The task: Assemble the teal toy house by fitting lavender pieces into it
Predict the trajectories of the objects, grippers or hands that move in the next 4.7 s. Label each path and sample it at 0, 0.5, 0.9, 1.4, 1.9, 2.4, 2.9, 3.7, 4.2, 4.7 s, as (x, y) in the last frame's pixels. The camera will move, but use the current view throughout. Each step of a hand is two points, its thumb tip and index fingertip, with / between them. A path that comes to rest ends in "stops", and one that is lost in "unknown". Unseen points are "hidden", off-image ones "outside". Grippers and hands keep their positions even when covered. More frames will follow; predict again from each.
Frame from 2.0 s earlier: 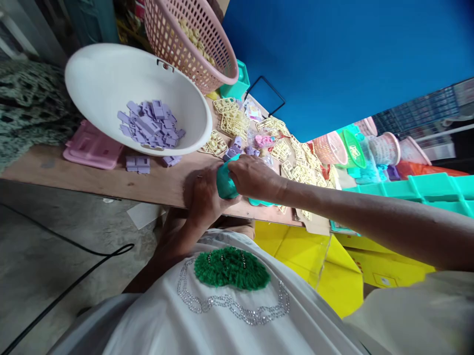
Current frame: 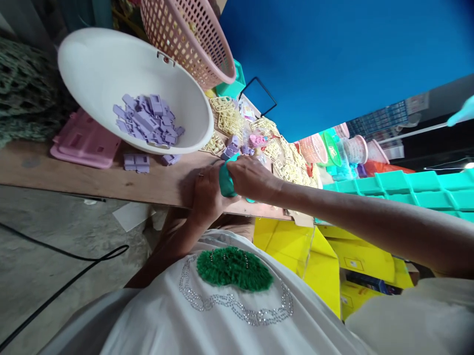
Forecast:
teal toy house: (228, 178) (227, 180) (231, 180) (230, 183) (229, 179) (231, 178) (232, 178) (246, 183) (247, 183) (266, 186)
lavender toy piece: (230, 152) (230, 152) (230, 152) (230, 152) (230, 152) (230, 152) (230, 152) (230, 152) (246, 151) (270, 150)
left hand: (236, 190)/(226, 164) (239, 188)/(226, 165) (231, 194)/(226, 164) (227, 193)/(227, 162) (235, 187)/(227, 161) (240, 186)/(226, 161) (240, 186)/(226, 162) (241, 178)/(240, 170) (245, 174)/(235, 162) (276, 165)/(257, 161)
right hand: (236, 176)/(232, 179) (229, 178)/(223, 176) (236, 172)/(229, 166) (226, 178)/(223, 175) (237, 173)/(237, 175) (238, 173)/(241, 182) (235, 178)/(241, 186) (265, 178)/(256, 178) (235, 153)/(229, 151) (270, 151)/(264, 153)

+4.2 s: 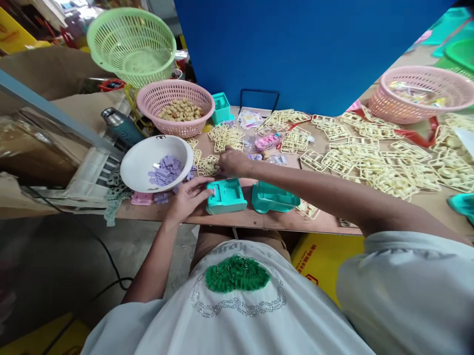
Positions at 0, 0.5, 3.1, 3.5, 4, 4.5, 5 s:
lavender toy piece: (226, 167) (224, 164) (216, 191) (218, 191) (218, 194) (219, 197) (220, 198)
left hand: (214, 190)/(213, 181) (216, 180)/(213, 178) (220, 210)/(212, 180) (218, 210)/(213, 180) (216, 212)/(214, 183) stops
right hand: (225, 170)/(223, 170) (214, 168)/(211, 171) (210, 196)/(207, 194) (213, 195)/(206, 197) (213, 197)/(212, 207) (211, 193)/(211, 206) (216, 194)/(211, 206)

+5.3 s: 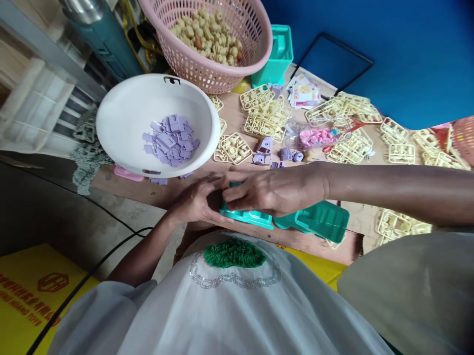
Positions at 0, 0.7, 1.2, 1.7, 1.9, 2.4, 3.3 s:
lavender toy piece: (240, 201) (239, 197) (240, 194) (240, 190) (241, 193) (239, 195) (244, 198)
left hand: (231, 222)/(236, 187) (236, 222)/(239, 175) (238, 220)/(241, 177) (238, 217)/(238, 174) stops
right hand: (240, 212)/(243, 229) (244, 213)/(230, 202) (239, 212)/(231, 201) (237, 206)/(227, 198) (256, 199)/(250, 179) (241, 201)/(233, 190) (243, 207)/(239, 180)

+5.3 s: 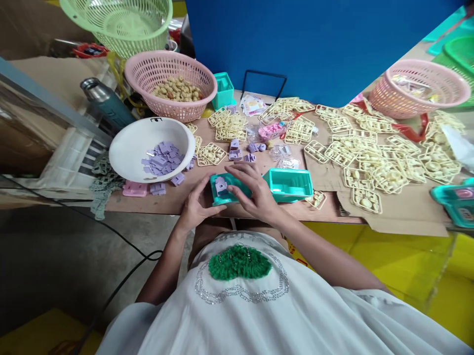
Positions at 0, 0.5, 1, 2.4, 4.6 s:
teal toy house: (230, 189) (229, 189) (233, 197) (234, 198) hidden
lavender toy piece: (221, 184) (220, 185) (226, 202) (227, 205) (238, 159)
right hand: (226, 188)/(219, 169) (221, 188)/(214, 176) (226, 208)/(220, 197) (237, 206)/(237, 177) (233, 168)/(242, 158)

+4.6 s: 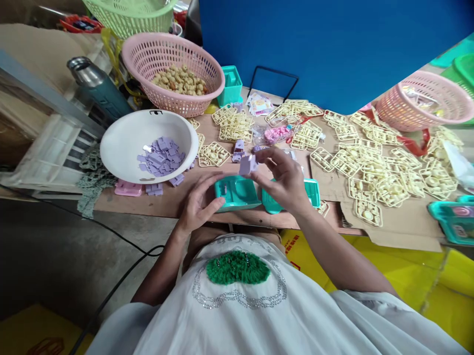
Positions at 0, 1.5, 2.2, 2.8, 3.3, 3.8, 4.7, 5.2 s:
lavender toy piece: (247, 165) (273, 172) (284, 173) (263, 175) (229, 185) (230, 184) stops
right hand: (242, 174)/(251, 163) (282, 175)/(267, 159) (292, 179)/(275, 161) (266, 181)/(264, 167) (232, 189)/(223, 181) (230, 186)/(223, 184) (225, 180)/(229, 169) (231, 192)/(231, 197)

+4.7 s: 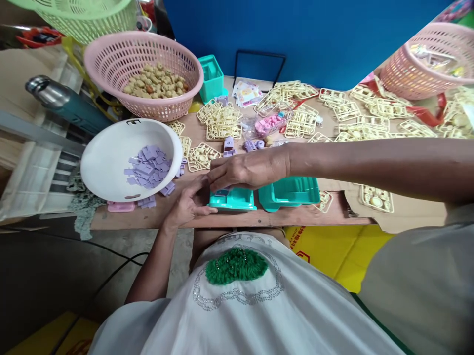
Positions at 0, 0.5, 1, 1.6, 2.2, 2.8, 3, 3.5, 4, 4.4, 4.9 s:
right hand: (214, 186)/(217, 173) (219, 200)/(220, 206) (209, 172)/(212, 173) (228, 192)/(216, 177) (221, 198)/(213, 178) (224, 198)/(216, 182) (222, 197)/(211, 187) (223, 201)/(215, 186) (222, 196)/(214, 186) (225, 198)/(216, 189) (233, 202)/(229, 179)

